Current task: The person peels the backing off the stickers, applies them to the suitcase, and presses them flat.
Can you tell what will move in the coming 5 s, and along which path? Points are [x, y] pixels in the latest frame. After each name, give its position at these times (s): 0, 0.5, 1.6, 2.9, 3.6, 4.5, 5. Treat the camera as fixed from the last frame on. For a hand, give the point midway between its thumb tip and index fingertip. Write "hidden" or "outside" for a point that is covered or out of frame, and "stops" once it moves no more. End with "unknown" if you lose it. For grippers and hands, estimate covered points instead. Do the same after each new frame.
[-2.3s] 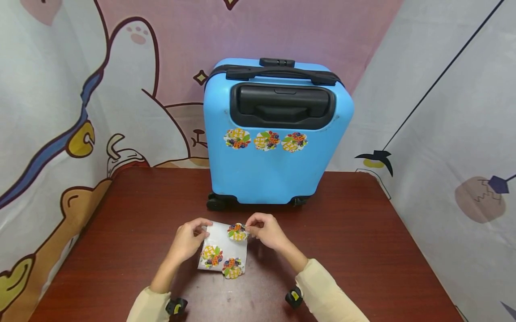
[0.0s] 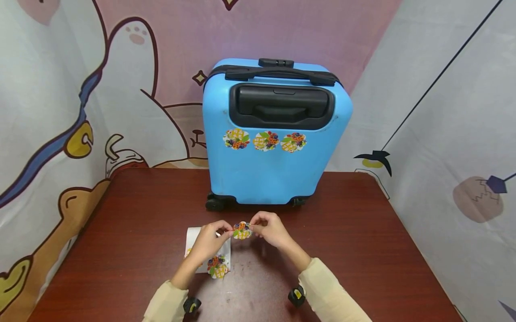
round fruit sticker: [242, 231] [240, 212] [236, 169] [235, 161] stops
left hand: [238, 233] [235, 211] [230, 169] [230, 161] stops
right hand: [255, 227] [253, 209] [250, 167] [249, 159] [250, 158] [247, 169] [237, 159]

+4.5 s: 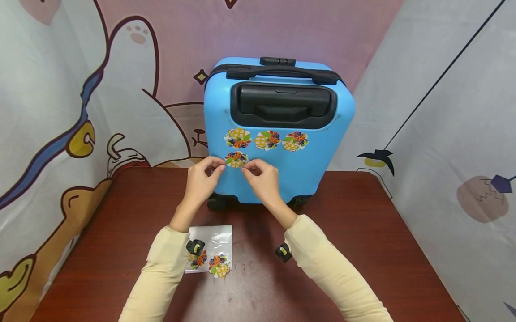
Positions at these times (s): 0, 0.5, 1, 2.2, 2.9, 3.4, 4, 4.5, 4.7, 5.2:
left hand: [230, 164] [230, 165] [230, 165] [230, 165] [227, 171] [221, 182] [209, 204] [201, 221] [198, 229] [193, 246]
right hand: [248, 168] [238, 159] [241, 174] [243, 176] [245, 180] [245, 195] [243, 224] [238, 241] [237, 246] [235, 251]

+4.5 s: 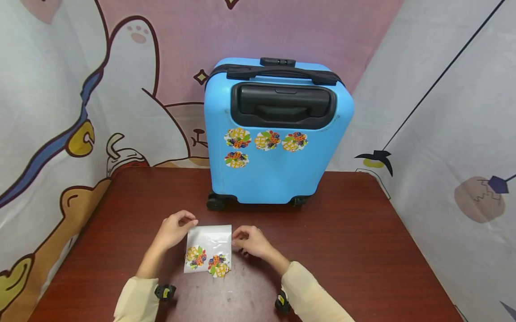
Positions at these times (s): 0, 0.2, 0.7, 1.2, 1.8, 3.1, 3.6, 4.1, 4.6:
white sticker backing sheet: [209, 248] [209, 248] [209, 248] [209, 248] [210, 246] [220, 234] stops
round fruit sticker: [218, 266] [218, 266] [218, 266] [219, 266] [219, 262] [231, 244] [230, 243] [233, 246] [234, 246]
round fruit sticker: [196, 257] [196, 257] [196, 257] [196, 257] [196, 252] [208, 234] [210, 233] [214, 236] [215, 236]
left hand: [200, 221] [198, 228] [192, 246] [194, 253] [194, 247] [205, 229] [207, 228] [214, 229] [215, 230]
right hand: [237, 241] [236, 246] [235, 250] [235, 253] [236, 250] [247, 231] [246, 229] [240, 239] [242, 242]

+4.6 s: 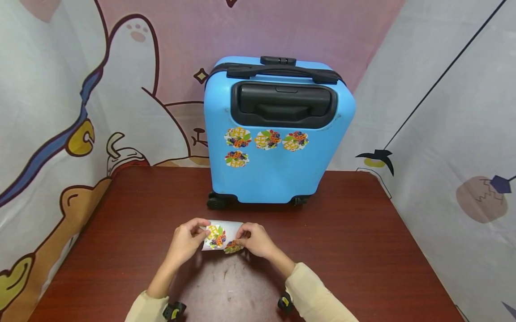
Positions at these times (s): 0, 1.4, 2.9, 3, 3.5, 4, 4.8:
white sticker backing sheet: [224, 235] [214, 240] stops
round fruit sticker: [234, 246] [240, 243] [239, 235] [238, 233] [240, 230] [245, 212] [255, 184]
round fruit sticker: [215, 236] [202, 248] hidden hidden [193, 242] hidden hidden
left hand: [215, 229] [201, 241] [225, 235] [229, 236] [236, 231] [241, 212] [250, 185]
right hand: [242, 242] [251, 239] [251, 231] [251, 229] [253, 227] [258, 209] [268, 182]

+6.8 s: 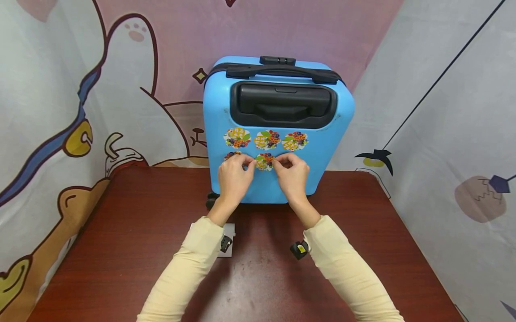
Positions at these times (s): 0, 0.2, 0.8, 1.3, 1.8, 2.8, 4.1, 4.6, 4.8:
right hand: [280, 160] [280, 160] [281, 159] [282, 161] [272, 168] [269, 170] [271, 167] [271, 174] [271, 174]

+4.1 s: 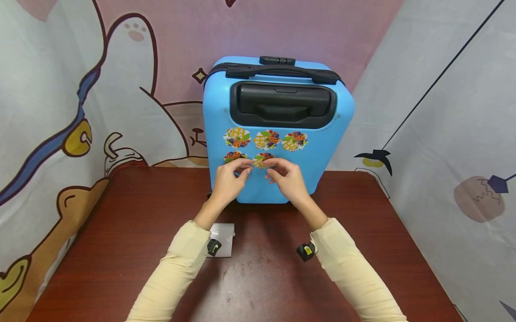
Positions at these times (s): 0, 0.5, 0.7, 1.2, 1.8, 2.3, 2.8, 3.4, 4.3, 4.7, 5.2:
white sticker backing sheet: [214, 239] [214, 239] [214, 239] [214, 239] [214, 239] [214, 239] [214, 239] [207, 240] [217, 240] [224, 240] [230, 238]
round fruit sticker: hidden hidden hidden hidden [197, 245] [197, 245] [197, 245] [195, 244] [204, 242] [210, 242] [214, 240]
left hand: [257, 165] [258, 166] [258, 166] [253, 173] [232, 193] [209, 215] [192, 234] [193, 241] [201, 236] [207, 237] [212, 235]
right hand: [271, 167] [271, 174] [270, 174] [268, 181] [260, 207] [252, 227] [244, 238] [237, 241] [244, 238] [249, 239] [254, 235]

